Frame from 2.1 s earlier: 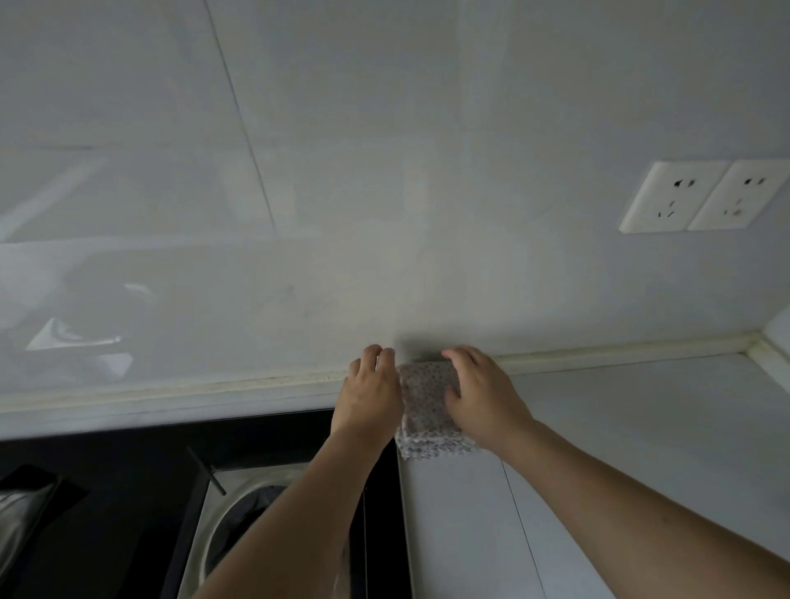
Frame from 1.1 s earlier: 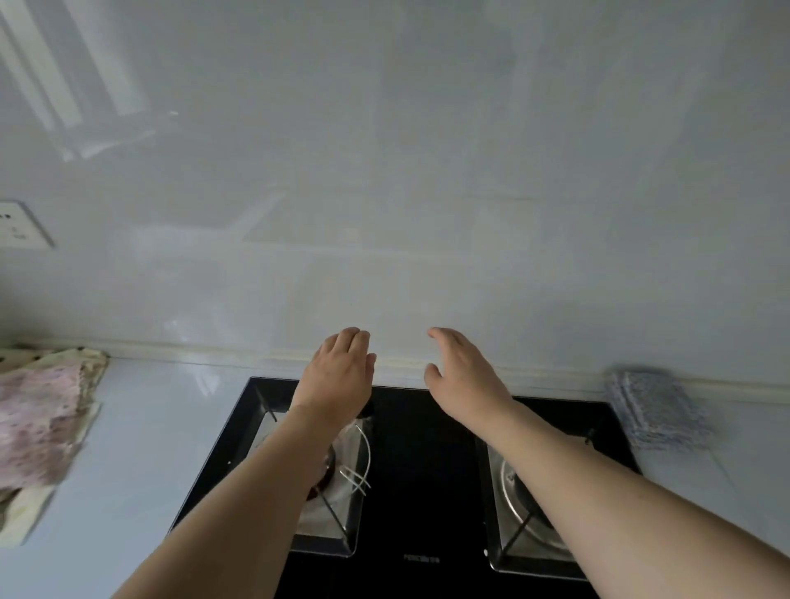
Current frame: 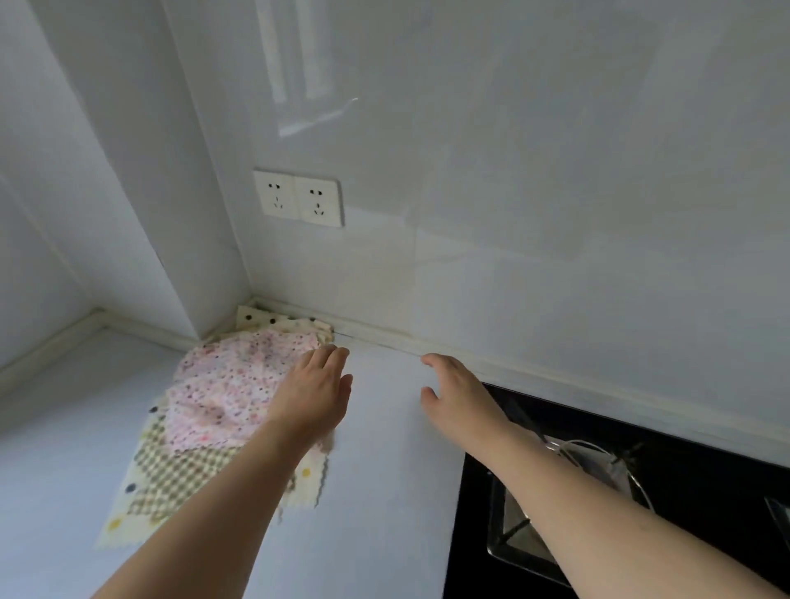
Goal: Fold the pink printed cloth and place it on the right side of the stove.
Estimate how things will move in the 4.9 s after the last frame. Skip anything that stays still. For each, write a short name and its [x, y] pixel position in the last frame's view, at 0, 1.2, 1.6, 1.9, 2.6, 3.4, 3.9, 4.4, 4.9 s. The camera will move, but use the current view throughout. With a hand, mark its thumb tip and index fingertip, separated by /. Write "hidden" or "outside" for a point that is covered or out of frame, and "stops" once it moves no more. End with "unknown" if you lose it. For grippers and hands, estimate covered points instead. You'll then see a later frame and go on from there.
pink printed cloth: [247, 383] [292, 357] [315, 370] [310, 363] [317, 374] [374, 447] [334, 489] [352, 453] [360, 466]
left hand: [348, 371]/[344, 347] [248, 430]/[254, 429] [257, 452]/[260, 431] [268, 434]/[271, 429] [276, 451]/[268, 429] [206, 539]/[185, 562] outside [219, 488]/[227, 494] [259, 598]/[268, 569]
right hand: [429, 384]/[424, 353] [309, 439]/[303, 446] [330, 455]/[319, 437] [320, 458]/[300, 441] [300, 447]/[299, 454] [310, 536]/[336, 547] outside [394, 491]/[385, 498] [376, 592]/[364, 591]

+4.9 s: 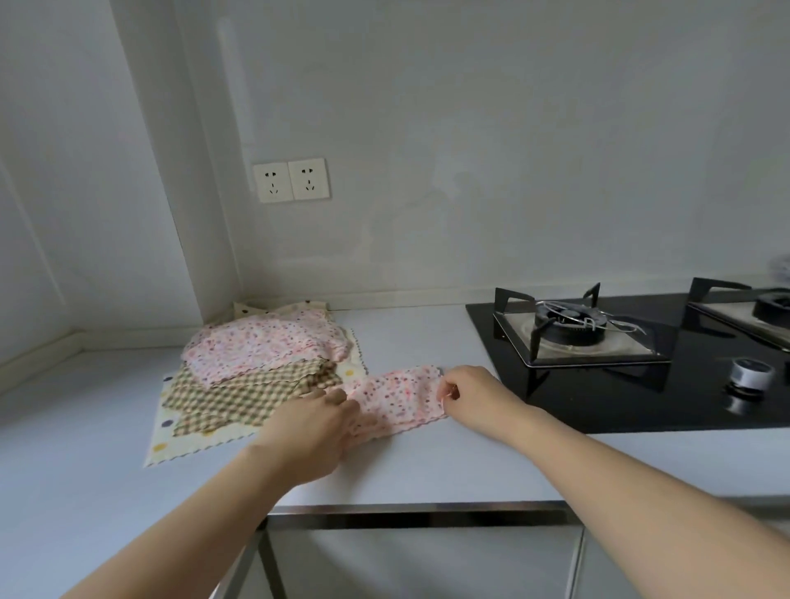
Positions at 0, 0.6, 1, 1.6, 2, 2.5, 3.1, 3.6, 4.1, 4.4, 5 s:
pink printed cloth: [389, 403] [384, 404] [400, 410] [419, 365] [513, 324] [477, 320] [421, 308] [421, 330] [436, 293] [433, 337] [410, 420]
left hand: [352, 425]/[351, 406] [334, 430]/[333, 437] [414, 357]/[417, 361] [408, 288]/[410, 302] [435, 241]/[441, 223] [438, 201]/[428, 216] [390, 175]/[370, 171] [399, 242]/[381, 214] [400, 245]/[388, 243] [389, 338]/[387, 342] [385, 357]/[379, 367]
right hand: [454, 399]/[443, 408] [450, 400]/[449, 398] [458, 410]/[463, 408] [476, 327]/[484, 322] [484, 240]/[482, 232] [514, 228]/[521, 209] [472, 188]/[475, 187] [460, 208]/[452, 215] [463, 212]/[449, 219] [463, 320]/[454, 326] [420, 416]/[425, 396]

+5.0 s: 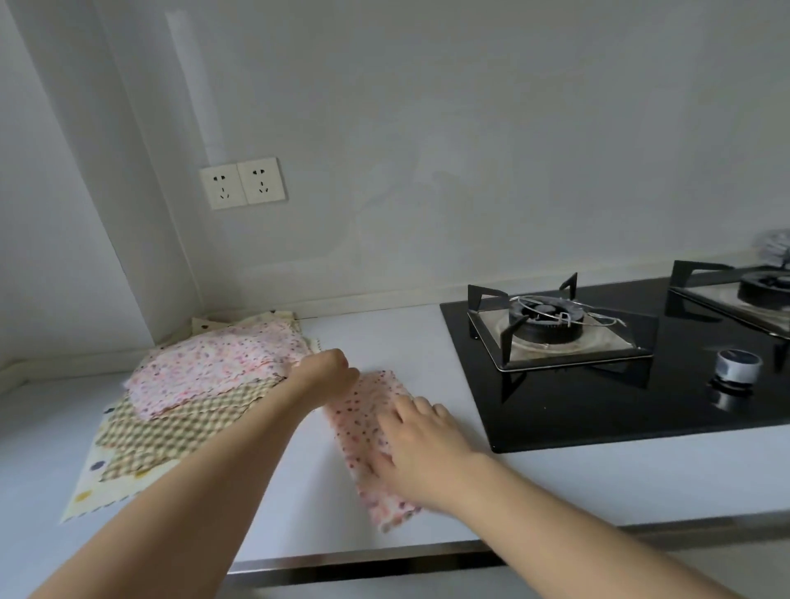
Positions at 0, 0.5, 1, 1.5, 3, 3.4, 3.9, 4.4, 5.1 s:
pink printed cloth: [370, 442] [370, 442] [365, 444] [366, 447] [364, 453] [366, 459] [382, 470] [396, 458] [378, 418]
left hand: [345, 371]/[339, 382] [352, 362]/[359, 365] [354, 370]/[350, 376] [342, 375]/[342, 383] [344, 372]/[340, 383] [363, 385]/[370, 385] [384, 386]/[373, 372] [319, 392]/[308, 389] [324, 341]/[327, 338]
right hand: [375, 441]/[384, 415] [376, 447]/[385, 396] [375, 448]/[387, 399] [376, 452]/[383, 404] [380, 458]/[376, 414] [376, 464]/[379, 415] [387, 430]/[393, 433] [372, 376]/[354, 368] [377, 338]/[368, 337]

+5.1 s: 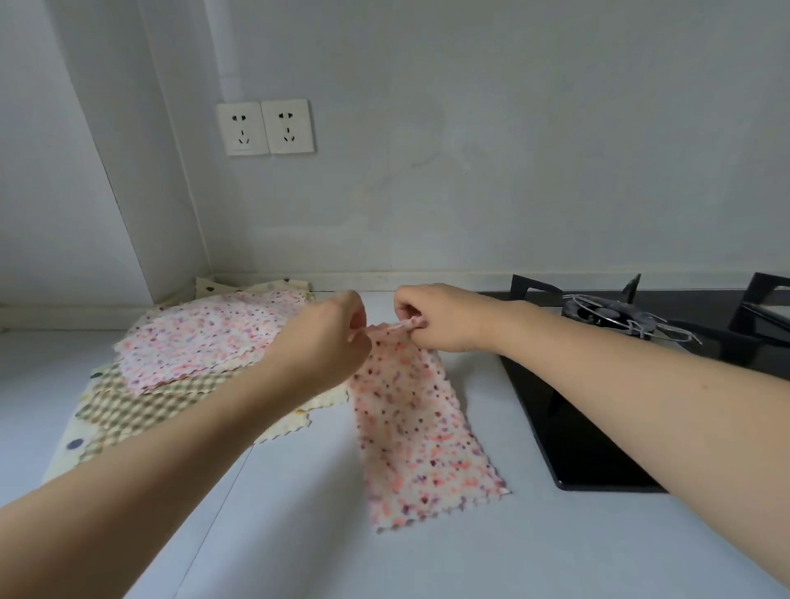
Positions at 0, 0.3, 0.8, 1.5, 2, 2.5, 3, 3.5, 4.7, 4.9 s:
pink printed cloth: [413, 426] [450, 475] [437, 469] [440, 456] [476, 418] [479, 419] [476, 295] [604, 189] outside outside
left hand: [356, 327]/[360, 323] [403, 461]/[403, 454] [393, 498]/[392, 485] [398, 416]/[409, 420] [407, 334]/[404, 378] [410, 346]/[419, 374] [422, 276]/[436, 281] [563, 182]/[564, 196] outside outside
right hand: [417, 329]/[407, 326] [472, 414]/[455, 405] [502, 486]/[486, 477] [453, 474]/[460, 464] [484, 358]/[474, 360] [506, 359]/[508, 365] [501, 269]/[494, 275] [635, 203]/[626, 196] outside outside

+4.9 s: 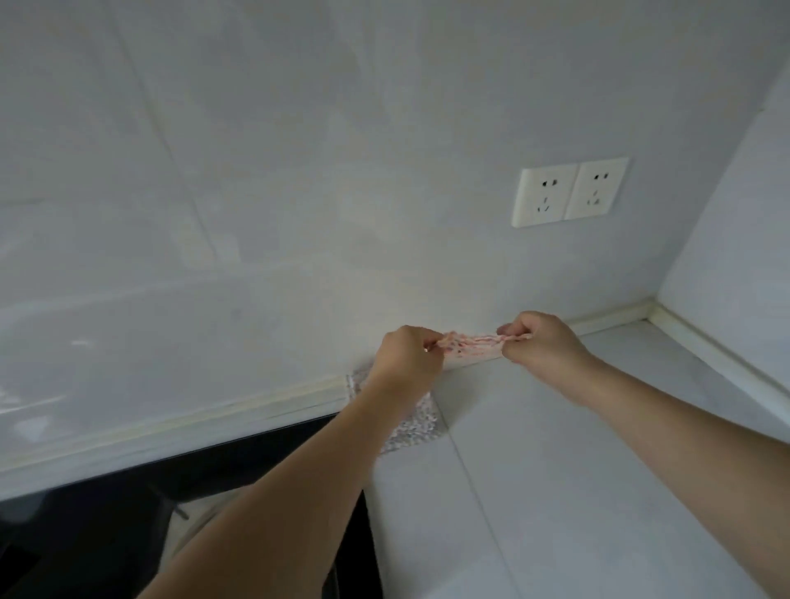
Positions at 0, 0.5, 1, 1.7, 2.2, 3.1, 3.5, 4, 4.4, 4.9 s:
pink printed cloth: [472, 347] [494, 391] [488, 380] [460, 401] [460, 401] hidden hidden hidden hidden hidden
left hand: [434, 348]/[445, 346] [476, 427]/[476, 402] [469, 408]/[466, 384] [155, 390]/[159, 347] outside outside outside outside outside outside
right hand: [507, 350]/[505, 344] [522, 419]/[517, 406] [518, 398]/[511, 382] [236, 395]/[245, 342] outside outside outside outside outside outside

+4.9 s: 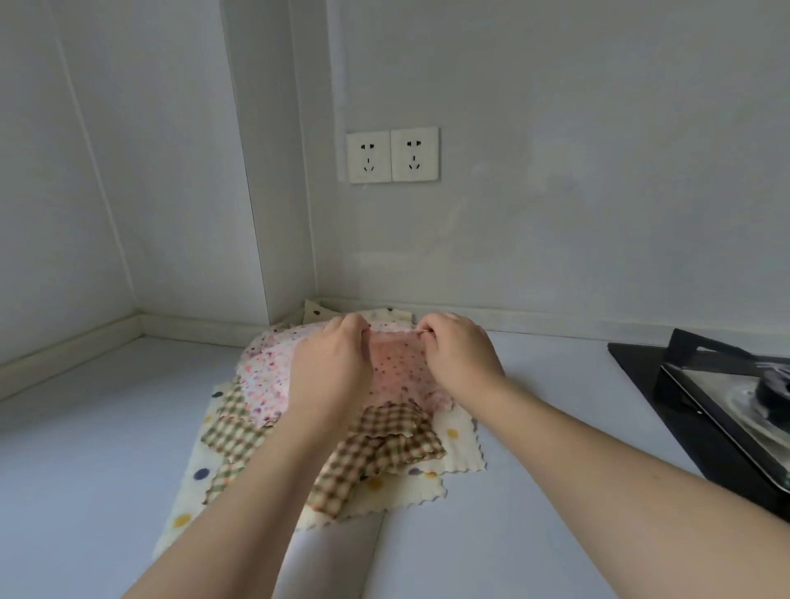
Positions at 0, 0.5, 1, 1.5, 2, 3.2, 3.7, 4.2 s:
pink printed cloth: [377, 364] [441, 333] [512, 419] [504, 497] [488, 499] [481, 494] [566, 505] [568, 517]
left hand: [358, 329]/[360, 341] [366, 243]/[371, 266] [427, 250]/[436, 262] [462, 486]/[464, 485] outside outside outside outside
right hand: [427, 329]/[420, 333] [577, 221]/[569, 235] [713, 244]/[699, 257] [667, 456]/[655, 467] outside/[711, 598] outside/[703, 521] [768, 566]/outside outside

